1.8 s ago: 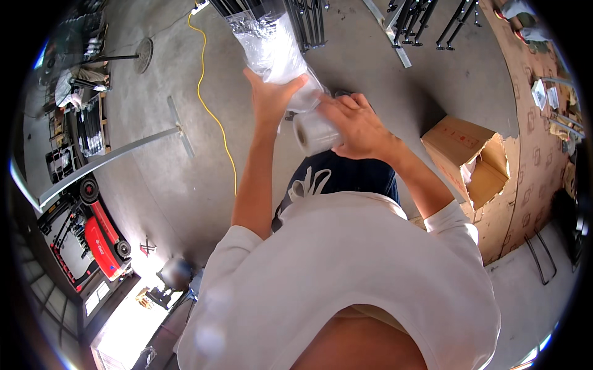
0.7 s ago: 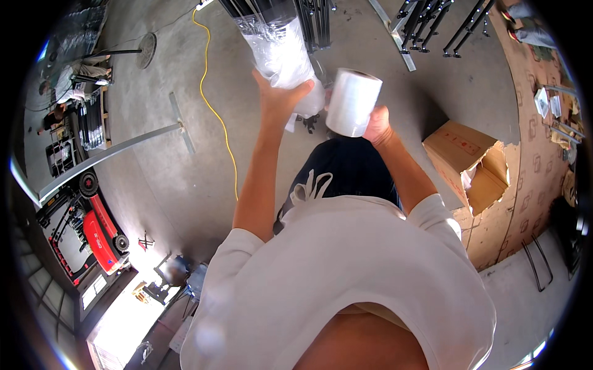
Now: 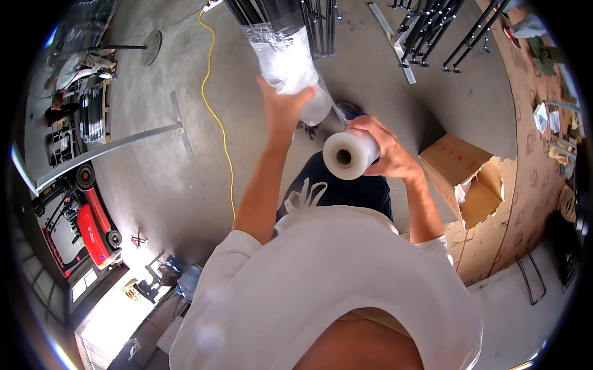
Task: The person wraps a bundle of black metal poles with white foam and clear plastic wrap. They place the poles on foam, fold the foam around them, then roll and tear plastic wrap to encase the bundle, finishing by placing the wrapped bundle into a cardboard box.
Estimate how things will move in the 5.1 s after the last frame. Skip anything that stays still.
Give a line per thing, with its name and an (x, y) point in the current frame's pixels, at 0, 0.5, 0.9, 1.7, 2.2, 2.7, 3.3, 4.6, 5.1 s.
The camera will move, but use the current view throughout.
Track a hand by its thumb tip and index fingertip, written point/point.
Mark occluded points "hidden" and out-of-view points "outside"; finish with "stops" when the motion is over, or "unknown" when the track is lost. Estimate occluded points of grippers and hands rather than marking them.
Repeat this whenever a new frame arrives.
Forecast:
roll of clear plastic wrap: (349, 154) (291, 151) (280, 132) (251, 135) (240, 76) (296, 59) (296, 142) (282, 137) (280, 138)
foam-wrapped bundle of black poles: (281, 51) (278, 53) (281, 50) (280, 31) (269, 66) (258, 62) (281, 41) outside outside
left hand: (313, 86)/(275, 70) (306, 91)/(268, 67) (246, 107)/(263, 83) (242, 146)/(242, 125) (245, 80)/(246, 69) (264, 104)/(257, 71) (289, 91)/(278, 64) (278, 144)/(275, 133) (286, 137)/(268, 134)
right hand: (362, 172)/(351, 130) (308, 166)/(295, 129) (287, 154)/(293, 115) (312, 36)/(289, 45) (262, 82)/(266, 72) (272, 79)/(304, 55) (291, 172)/(309, 127) (290, 137)/(287, 96) (300, 123)/(297, 86)

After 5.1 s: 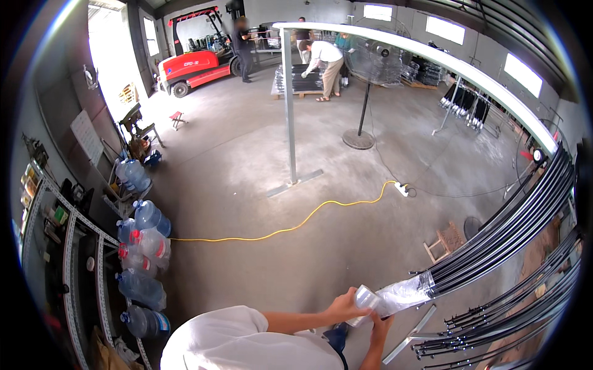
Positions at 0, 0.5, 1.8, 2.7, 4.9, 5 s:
roll of clear plastic wrap: (362, 304) (361, 306) (304, 286) (338, 319) hidden hidden
foam-wrapped bundle of black poles: (482, 252) (481, 249) (427, 288) (468, 265) stops
left hand: (371, 310)/(357, 294) (370, 313)/(355, 295) (298, 266)/(322, 290) (332, 303)/(356, 320) unknown
right hand: (372, 312)/(389, 300) (372, 312)/(385, 304) (382, 307)/(397, 310) outside unknown

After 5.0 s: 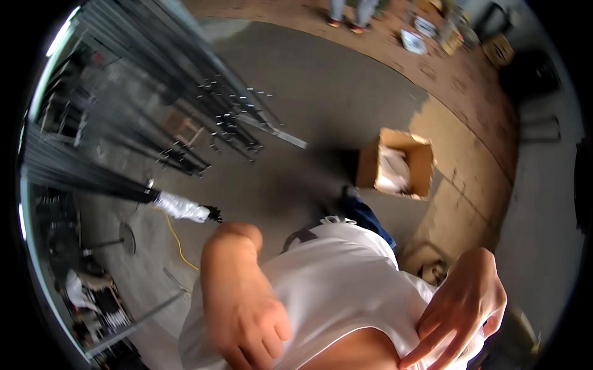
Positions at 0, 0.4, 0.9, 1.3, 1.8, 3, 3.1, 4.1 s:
roll of clear plastic wrap: hidden (489, 340) (478, 240) (473, 278) (457, 340) (445, 271) (441, 267) (386, 211)
left hand: (241, 352)/(234, 340) outside (412, 230)/(423, 219) (461, 285)/(462, 267) (449, 342)/(462, 333) (440, 273)/(436, 263) (433, 269)/(430, 261) (372, 208)/(374, 209)
right hand: (480, 346)/outside outside (499, 223)/(487, 193) (487, 284)/(490, 262) (459, 341)/(457, 343) (446, 285)/(449, 282) (442, 283)/(445, 279) (403, 192)/(402, 191)

